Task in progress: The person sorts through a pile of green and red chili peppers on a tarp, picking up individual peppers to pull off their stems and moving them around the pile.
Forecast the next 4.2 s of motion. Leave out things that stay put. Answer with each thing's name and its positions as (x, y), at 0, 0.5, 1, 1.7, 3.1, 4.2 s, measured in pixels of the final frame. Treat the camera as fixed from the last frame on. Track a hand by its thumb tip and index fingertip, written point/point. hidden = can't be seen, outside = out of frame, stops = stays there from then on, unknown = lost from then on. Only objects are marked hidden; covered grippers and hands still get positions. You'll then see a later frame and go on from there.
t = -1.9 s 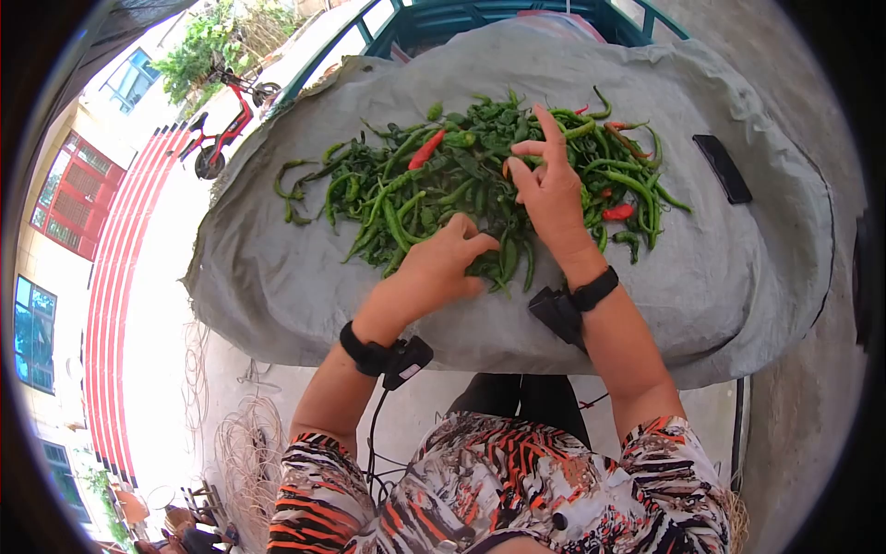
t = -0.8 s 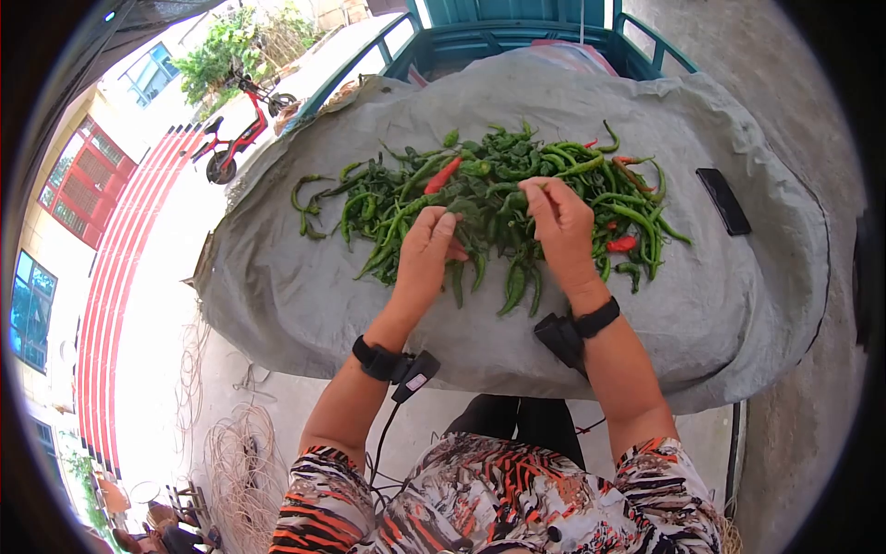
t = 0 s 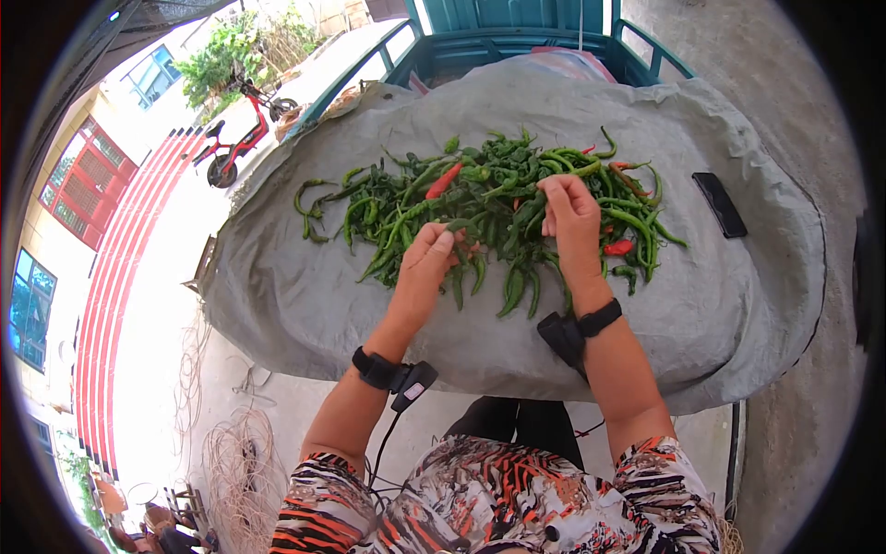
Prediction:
curled green chili: hidden (479, 219) (495, 219) (519, 174) stops
left hand: (447, 233)/(464, 231) (493, 280)/(495, 264) (485, 262)/(483, 250) (468, 240)/(479, 246) (507, 277)/(494, 243) (495, 245)/(488, 237)
right hand: (548, 184)/(539, 181) (499, 222)/(495, 224) (510, 217)/(510, 222) (505, 219)/(498, 208) (546, 186)/(531, 181) (506, 220)/(505, 204)

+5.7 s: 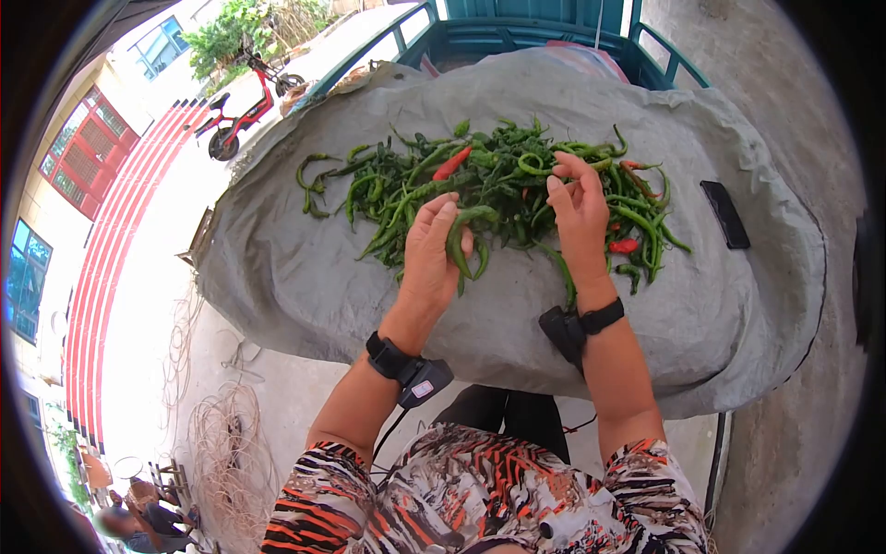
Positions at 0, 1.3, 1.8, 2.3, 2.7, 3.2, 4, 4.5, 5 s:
long curved green chili: hidden hidden hidden hidden hidden (521, 221) (510, 191) (516, 146) (516, 146)
left hand: (446, 204)/(455, 196) (457, 197)/(458, 195) (460, 260)/(456, 231) (452, 258)/(460, 242) (470, 212)/(450, 200) (497, 229)/(483, 210) (469, 212)/(457, 204) (489, 219)/(477, 214) (472, 197)/(450, 178)
right hand: (550, 180)/(559, 158) (499, 228)/(498, 208) (545, 187)/(548, 166) (539, 191)/(541, 172) (519, 203)/(518, 183) (529, 189)/(519, 193) (549, 179)/(545, 184) (517, 203)/(519, 182) (538, 186)/(530, 187)

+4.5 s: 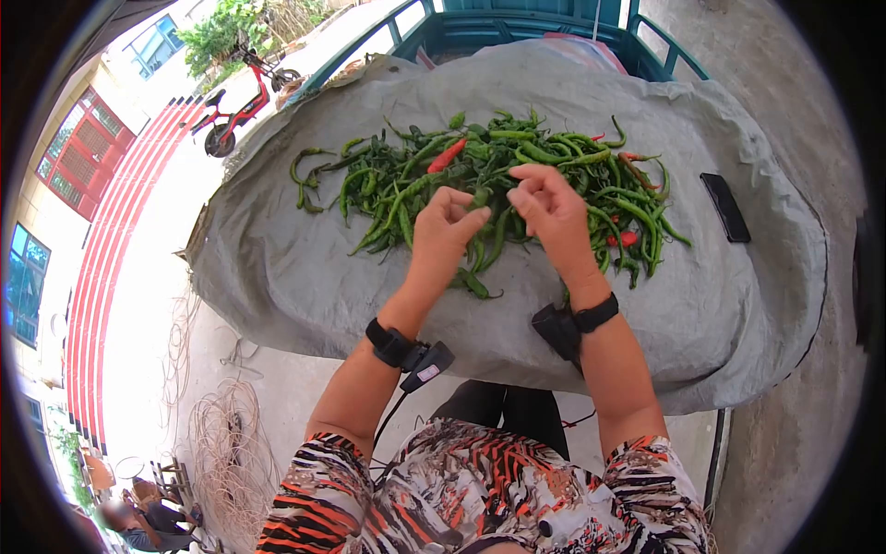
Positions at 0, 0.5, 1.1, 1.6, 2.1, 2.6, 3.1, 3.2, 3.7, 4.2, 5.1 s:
long green chili: hidden (498, 237) (492, 211) (500, 209) (496, 151) stops
short light green chili: hidden hidden hidden hidden hidden hidden (483, 204) (479, 204) (505, 174) hidden hidden
slender green chili: hidden hidden hidden hidden hidden hidden hidden hidden (431, 208) (447, 216) (456, 207)
left hand: (484, 212)/(472, 207) (466, 190)/(443, 170) (489, 233)/(480, 212) (479, 223)/(480, 213) (466, 205)/(467, 210) (456, 293)/(479, 268) (463, 246)/(460, 231) (463, 241)/(459, 226) (442, 212)/(439, 205) (452, 208)/(449, 203) (465, 211)/(472, 206)
right hand: (512, 196)/(515, 174) (534, 178)/(526, 179) (532, 177)/(522, 178) (539, 176)/(524, 179) (494, 216)/(485, 196) (546, 169)/(550, 141) (512, 194)/(497, 183) (506, 203)/(493, 191) (525, 182)/(527, 169) (486, 237)/(481, 222) (490, 224)/(483, 207)

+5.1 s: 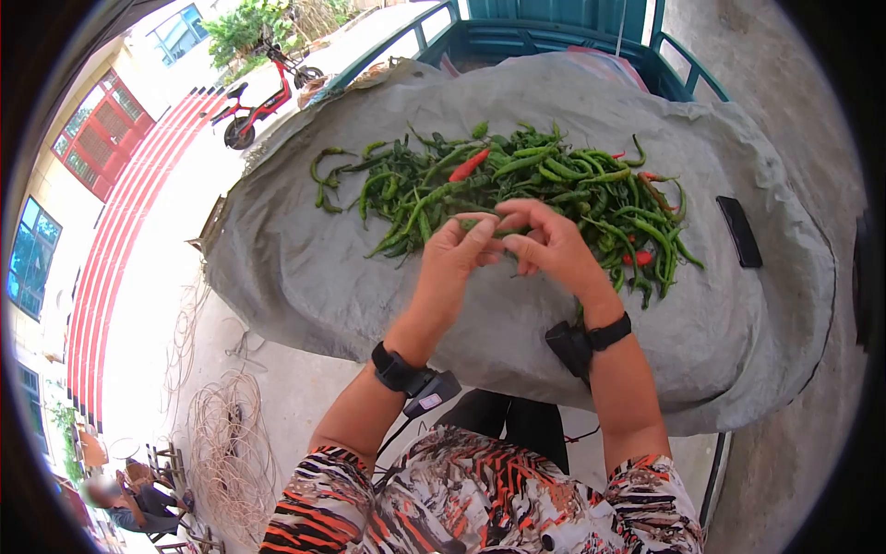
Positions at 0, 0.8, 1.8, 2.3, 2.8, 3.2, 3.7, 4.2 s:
fat dark green pepper: hidden hidden hidden hidden (470, 234) (501, 229) (499, 251) hidden
left hand: (487, 222)/(493, 217) (431, 264)/(434, 238) (434, 220)/(435, 195) (447, 281)/(447, 249) (462, 252)/(453, 217) (495, 251)/(475, 216) (504, 266)/(498, 236) (389, 269)/(401, 251)
right hand: (511, 237)/(504, 219) (532, 205)/(526, 190) (561, 188)/(539, 186) (532, 203)/(517, 210) (519, 219)/(509, 216) (537, 207)/(523, 202) (513, 230)/(502, 221) (546, 201)/(529, 179)

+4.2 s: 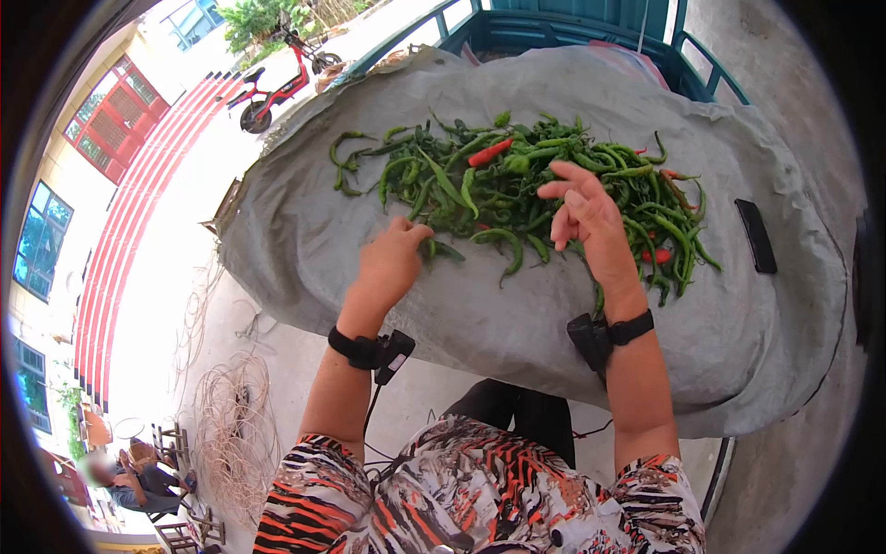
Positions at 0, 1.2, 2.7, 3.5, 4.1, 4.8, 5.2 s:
stubby light green pepper: hidden hidden hidden (490, 203) (439, 191) (394, 259) (394, 259)
wrinkled dark green chili: hidden hidden hidden hidden hidden (532, 231) (556, 181)
left hand: (408, 254)/(421, 237) (438, 254)/(441, 235) (438, 245)/(422, 229) (483, 218)/(480, 201) (412, 174)/(407, 165) (523, 263)/(519, 241) (472, 235)/(482, 223)
right hand: (571, 191)/(555, 169) (582, 188)/(557, 166) (528, 238)/(512, 228) (533, 228)/(520, 205) (533, 230)/(516, 212) (549, 204)/(538, 198) (564, 194)/(554, 169)

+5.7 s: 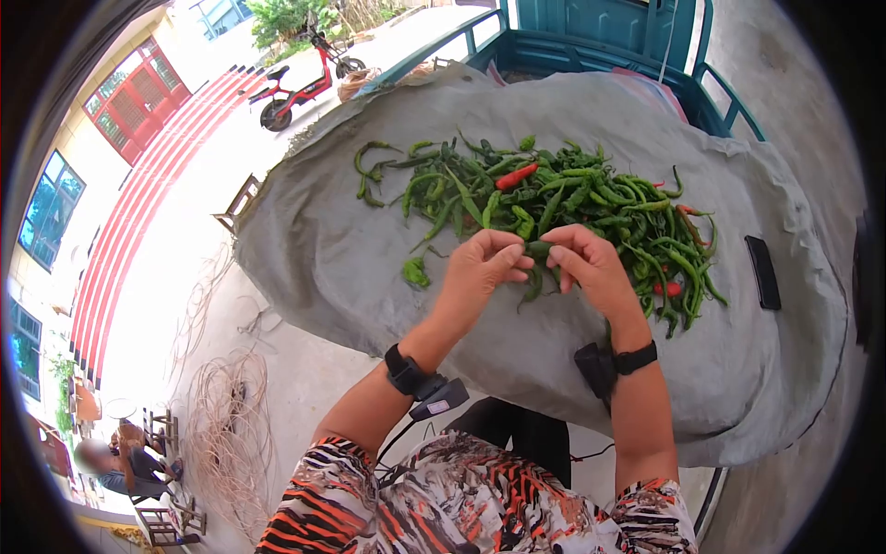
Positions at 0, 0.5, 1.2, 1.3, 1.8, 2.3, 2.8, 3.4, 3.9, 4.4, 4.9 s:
small dark green pepper: hidden hidden hidden hidden hidden hidden (427, 107) (452, 162) (434, 155) (445, 162) hidden
left hand: (517, 245)/(517, 243) (443, 160)/(423, 152) (459, 157)/(432, 151) (459, 161)/(436, 155) (454, 167)/(444, 157) (525, 210)/(518, 184) (444, 122)/(431, 133) (451, 172)/(443, 164) (438, 168)/(436, 161) (453, 173)/(444, 162) (454, 168)/(445, 142)
right hand: (555, 253)/(545, 240) (557, 255)/(543, 238) (552, 262)/(537, 249) (549, 264)/(537, 252) (549, 265)/(536, 253) (545, 267)/(535, 259) (543, 272)/(534, 262) (541, 277)/(532, 266) (538, 279)/(531, 269) stops

